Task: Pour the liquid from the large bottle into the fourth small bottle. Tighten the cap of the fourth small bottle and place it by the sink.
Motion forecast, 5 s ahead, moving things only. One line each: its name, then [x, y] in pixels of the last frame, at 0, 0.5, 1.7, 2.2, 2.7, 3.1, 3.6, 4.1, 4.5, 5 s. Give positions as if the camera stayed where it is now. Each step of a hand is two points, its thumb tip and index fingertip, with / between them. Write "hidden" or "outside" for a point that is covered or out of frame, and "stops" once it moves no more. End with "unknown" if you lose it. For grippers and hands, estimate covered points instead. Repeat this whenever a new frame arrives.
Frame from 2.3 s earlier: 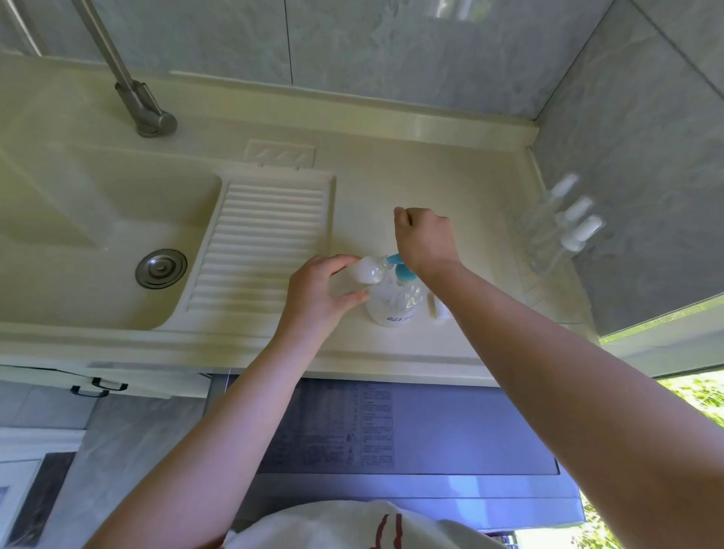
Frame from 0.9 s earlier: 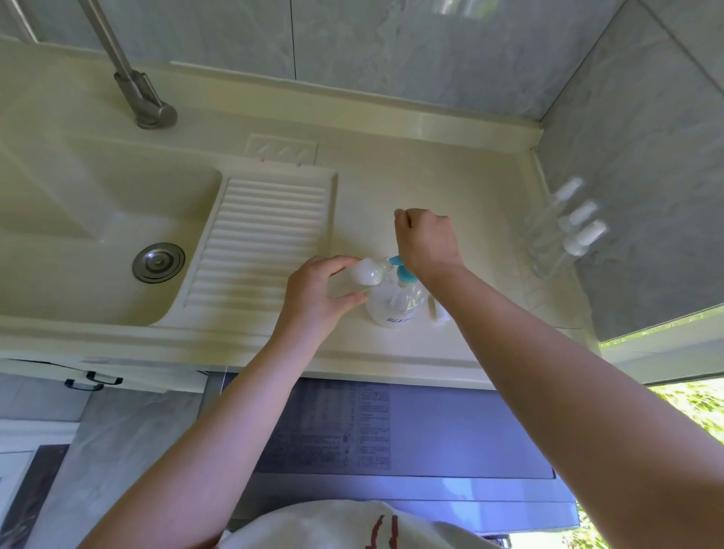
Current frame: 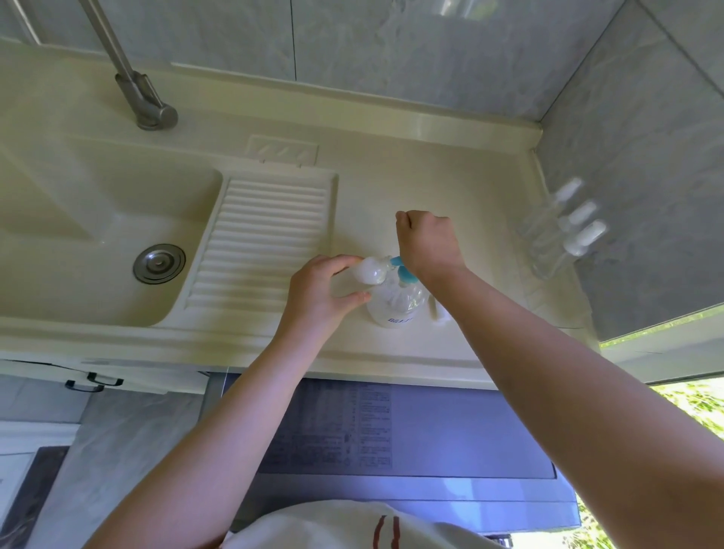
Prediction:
small clear plastic bottle: [358, 276] [356, 278] [342, 297] [332, 317] [340, 319] [324, 311] [325, 305] [339, 311] [350, 303] [355, 285]
white spray cap with tube: [440, 310] [440, 310] [443, 295] [458, 282] [493, 246] [470, 242] [438, 245] [384, 295] [397, 295] [417, 281]
left hand: [367, 294]/[361, 260] [367, 296]/[361, 263] [361, 308]/[352, 282] [348, 329]/[338, 298] [364, 330]/[353, 306] [350, 327]/[333, 298] [343, 322]/[329, 292] [366, 332]/[351, 290] [368, 325]/[355, 284] [376, 308]/[367, 265]
right hand: [409, 216]/[414, 240] [409, 215]/[410, 242] [432, 302]/[451, 287] [454, 286]/[472, 273] [460, 236]/[474, 224] [433, 213]/[437, 224] [405, 224]/[406, 228] [384, 292]/[363, 266] [390, 289]/[374, 265] [407, 266]/[384, 261]

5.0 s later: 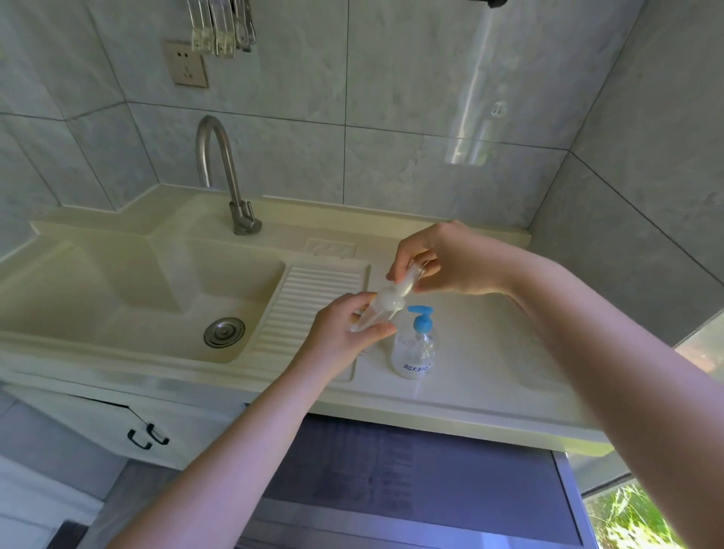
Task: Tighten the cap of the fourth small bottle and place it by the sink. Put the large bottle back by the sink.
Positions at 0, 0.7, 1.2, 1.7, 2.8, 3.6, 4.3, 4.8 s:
small clear plastic bottle: [380, 310] [392, 297] [410, 301] [432, 298] [528, 307] [565, 334] [554, 350] [554, 351]
white spray cap with tube: [408, 278] [409, 252] [425, 250] [448, 243] [552, 273] [588, 313] [573, 329] [572, 328]
left hand: [393, 324]/[388, 299] [409, 301]/[399, 280] [427, 299]/[419, 281] [451, 294]/[442, 279] [545, 315]/[533, 294] [552, 343]/[547, 311] [536, 341]/[540, 327] [534, 339]/[543, 326]
right hand: [410, 291]/[395, 283] [416, 219]/[399, 226] [462, 243]/[443, 241] [446, 256]/[454, 226] [538, 286]/[554, 271] [567, 324]/[580, 324] [552, 337]/[571, 341] [555, 339]/[583, 332]

